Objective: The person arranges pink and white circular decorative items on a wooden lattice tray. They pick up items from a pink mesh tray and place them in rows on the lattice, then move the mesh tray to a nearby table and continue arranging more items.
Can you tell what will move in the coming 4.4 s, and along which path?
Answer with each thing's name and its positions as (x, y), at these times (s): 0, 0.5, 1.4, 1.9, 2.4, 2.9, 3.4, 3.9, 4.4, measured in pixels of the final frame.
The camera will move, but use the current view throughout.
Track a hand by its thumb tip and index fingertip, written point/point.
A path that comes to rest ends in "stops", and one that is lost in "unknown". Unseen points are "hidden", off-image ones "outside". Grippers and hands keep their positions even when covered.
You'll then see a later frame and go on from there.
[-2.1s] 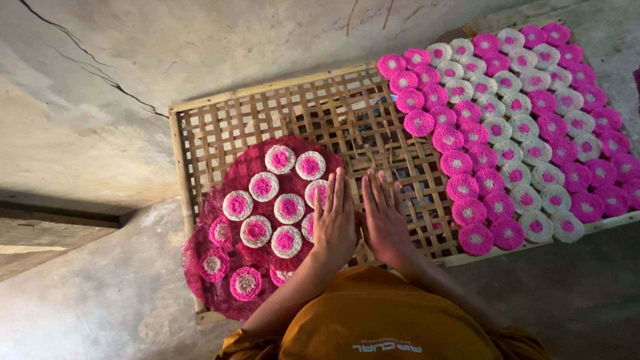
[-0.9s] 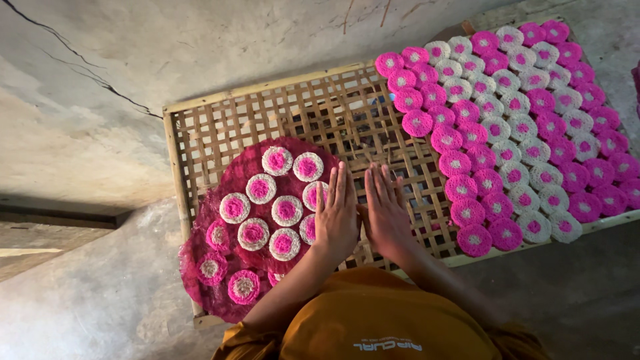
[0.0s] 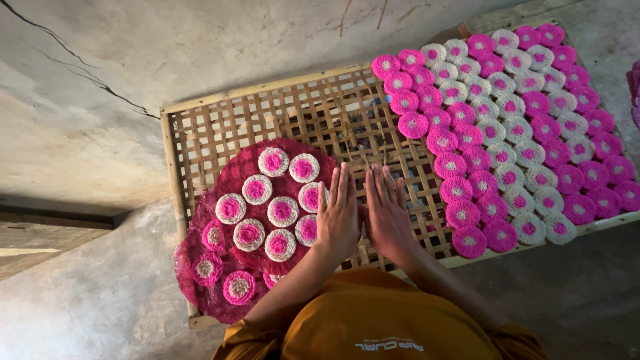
white cracker with pink center: (304, 168) (304, 168) (320, 148) (423, 152) (427, 134) stops
white cracker with pink center: (273, 161) (273, 161) (273, 161) (273, 161) (273, 161) (278, 153) (393, 163) (427, 167) (434, 160)
white cracker with pink center: (311, 197) (311, 197) (311, 197) (311, 197) (311, 197) (311, 197) (311, 197) (320, 188) (343, 188)
left hand: (355, 204)/(350, 170) (293, 167)/(295, 141) (320, 152)/(307, 143) (420, 141)/(413, 137) (415, 127)/(402, 116) (272, 152)/(265, 152) (406, 166)/(399, 154) (341, 177)/(327, 163) (363, 185)/(354, 182)
right hand: (366, 206)/(372, 171) (370, 210)/(382, 177) (400, 177)/(390, 173) (427, 150)/(417, 151) (431, 132)/(438, 127) (375, 164)/(375, 149) (411, 156)/(399, 152) (435, 162)/(437, 151) (393, 191)/(388, 188)

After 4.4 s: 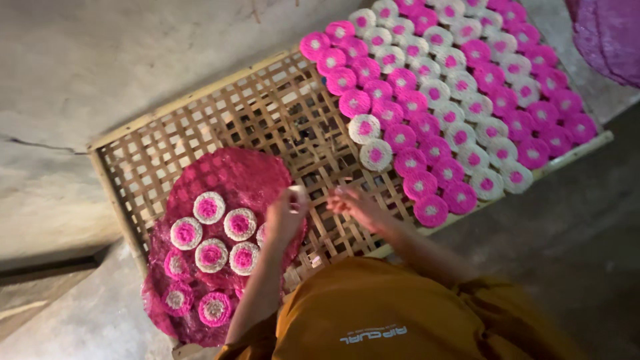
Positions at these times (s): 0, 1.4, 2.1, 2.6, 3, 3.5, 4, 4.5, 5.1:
white cracker with pink center: (296, 198) (385, 177) stops
white cracker with pink center: (265, 236) (265, 236) (319, 208) (389, 206) (393, 199) stops
white cracker with pink center: (209, 208) (209, 208) (210, 204) (250, 186) (358, 213) (396, 223) (406, 224) stops
white cracker with pink center: (240, 224) (240, 224) (240, 224) (240, 224) (240, 224) (237, 212) (246, 208) (325, 105) (301, 45)
white cracker with pink center: (186, 233) (186, 233) (186, 233) (186, 233) (186, 233) (186, 233) (186, 233) (193, 220) (190, 204)
left hand: (306, 198)/(299, 196) (286, 221)/(284, 214) (202, 207)/(193, 206) (242, 188)/(238, 187) (364, 218)/(360, 211) (246, 217)/(232, 201) (257, 212)/(251, 210) (209, 216)/(175, 215) (186, 194)/(182, 200)
right hand: (341, 196)/(337, 191) (378, 212)/(373, 212) (331, 208)/(328, 210) (394, 206)/(400, 195) (387, 212)/(379, 212) (401, 222)/(405, 206) (337, 220)/(334, 208) (318, 94)/(316, 86) (292, 22)/(285, 4)

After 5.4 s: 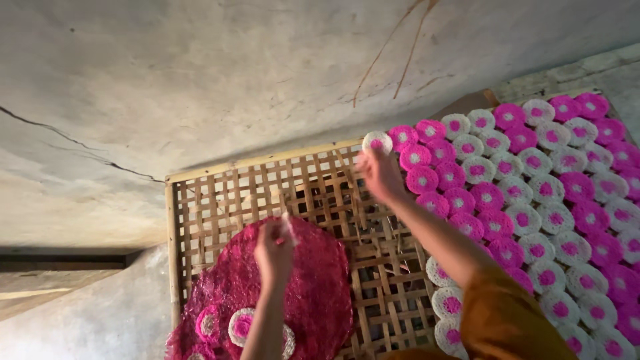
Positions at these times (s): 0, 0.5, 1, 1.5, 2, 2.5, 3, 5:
white cracker with pink center: (287, 228) (378, 178) (376, 197) stops
white cracker with pink center: (244, 327) (244, 327) (241, 338) (310, 281) (377, 224) (384, 217) (380, 226) (380, 226)
white cracker with pink center: (284, 341) (284, 341) (284, 341) (284, 341) (284, 341) (275, 354) (377, 249) (383, 259)
round pink mesh sheet: (282, 290) (282, 290) (282, 290) (283, 305) (274, 316) (274, 316) (287, 292) (521, 283)
left hand: (289, 229)/(286, 226) (308, 281)/(297, 265) (249, 348)/(223, 339) (274, 335)/(266, 321) outside/(247, 343) (272, 359)/outside (354, 299)/(349, 284) (274, 329)/(267, 326)
right hand: (363, 163)/(362, 157) (383, 173)/(384, 166) (365, 213)/(362, 201) (294, 322)/(283, 324) (378, 227)/(379, 214) (385, 218)/(385, 205) (375, 256)/(376, 247) (370, 357)/(361, 347)

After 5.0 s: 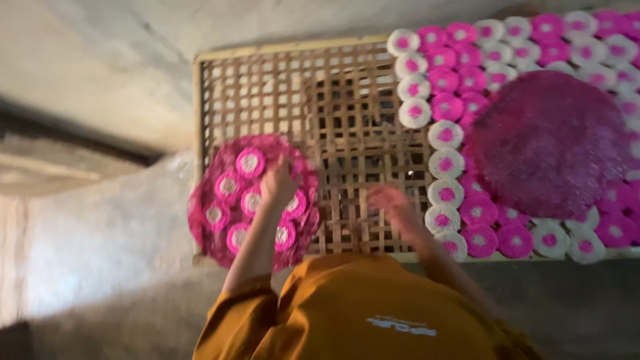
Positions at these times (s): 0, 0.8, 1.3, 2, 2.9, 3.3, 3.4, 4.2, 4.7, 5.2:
pink cracker with white center: (287, 168) (412, 131) (417, 128) stops
pink cracker with white center: (250, 162) (250, 162) (252, 158) (401, 163) (419, 156) stops
pink cracker with white center: (293, 204) (293, 204) (293, 204) (293, 204) (327, 212) (408, 185) (410, 183) (426, 184) stops
pink cracker with white center: (282, 235) (282, 235) (282, 235) (282, 235) (282, 235) (282, 235) (282, 235) (343, 165) (392, 209) (417, 209)
round pink mesh sheet: (254, 202) (254, 202) (254, 202) (254, 202) (254, 202) (258, 196) (258, 194) (302, 161) stops
left hand: (299, 170)/(292, 168) (400, 129)/(403, 117) (251, 160)/(236, 147) (383, 159)/(381, 144) (330, 211)/(328, 203) (330, 186)/(303, 165) (323, 181)/(297, 161) (340, 160)/(332, 148) (389, 200)/(386, 190) (394, 200)/(397, 187)
right hand: (385, 194)/(376, 191) (420, 130)/(426, 114) (353, 159)/(358, 143) (406, 164)/(406, 156) (348, 206)/(335, 206) (409, 187)/(417, 176) (412, 184)/(421, 170) (396, 193)/(399, 181) (400, 204)/(394, 197) (422, 210)/(435, 194)

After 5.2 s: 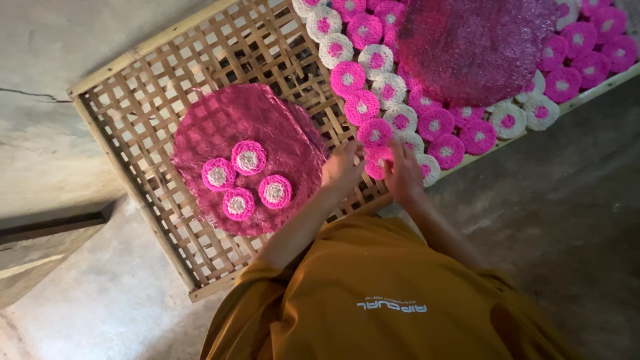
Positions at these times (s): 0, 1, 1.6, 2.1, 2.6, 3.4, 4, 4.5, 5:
pink cracker with white center: (379, 162) (390, 153) stops
pink cracker with white center: (248, 158) (380, 194) hidden hidden (403, 171) stops
pink cracker with white center: (218, 175) (218, 175) (218, 175) (228, 170) (282, 16) outside stops
pink cracker with white center: (237, 204) (237, 204) (237, 204) (237, 204) (237, 204) (222, 137) outside stops
pink cracker with white center: (275, 191) (275, 191) (275, 191) (275, 191) (275, 191) (275, 191) (263, 162) (286, 165) (313, 43)
round pink mesh sheet: (250, 159) (250, 159) (250, 159) (266, 153) (240, 126) (243, 117) (239, 113) (244, 121) (241, 124)
left hand: (355, 161)/(353, 147) (378, 182)/(376, 170) (304, 163)/(298, 149) (217, 183)/(210, 180) (185, 142)/(168, 133) (236, 139)/(232, 141) (257, 148)/(235, 133) (276, 148)/(273, 145) (275, 145)/(268, 137)
right hand: (384, 161)/(390, 140) (385, 190)/(382, 179) (368, 176)/(370, 156) (234, 181)/(229, 164) (273, 17)/(275, 9) (244, 76)/(246, 87) outside (284, 128)/(287, 137) (308, 42)/(309, 33)

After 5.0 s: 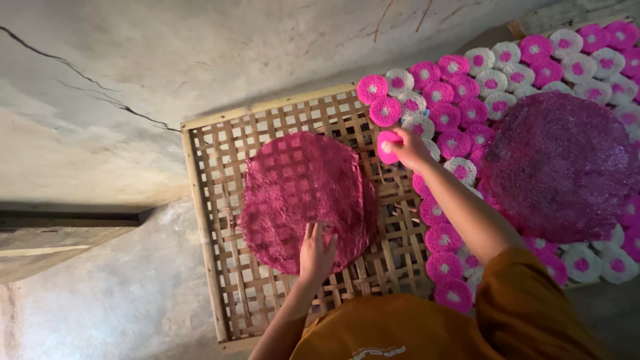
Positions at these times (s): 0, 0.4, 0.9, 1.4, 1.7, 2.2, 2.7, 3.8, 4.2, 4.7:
round pink mesh sheet: (558, 168) (558, 168) (558, 168) (535, 164) (521, 162) (591, 153) outside outside outside outside
round pink mesh sheet: (307, 202) (307, 202) (311, 208) (552, 163) (542, 171) outside outside outside outside outside
left hand: (334, 235)/(330, 225) (303, 242)/(298, 235) (295, 249)/(293, 241) (419, 229)/(417, 217) (506, 191)/(489, 168) (486, 183)/(467, 167) outside outside outside outside
right hand: (386, 148)/(388, 139) (387, 134)/(389, 117) (350, 163)/(354, 163) (632, 188)/outside (599, 198)/(622, 192) outside outside outside outside outside

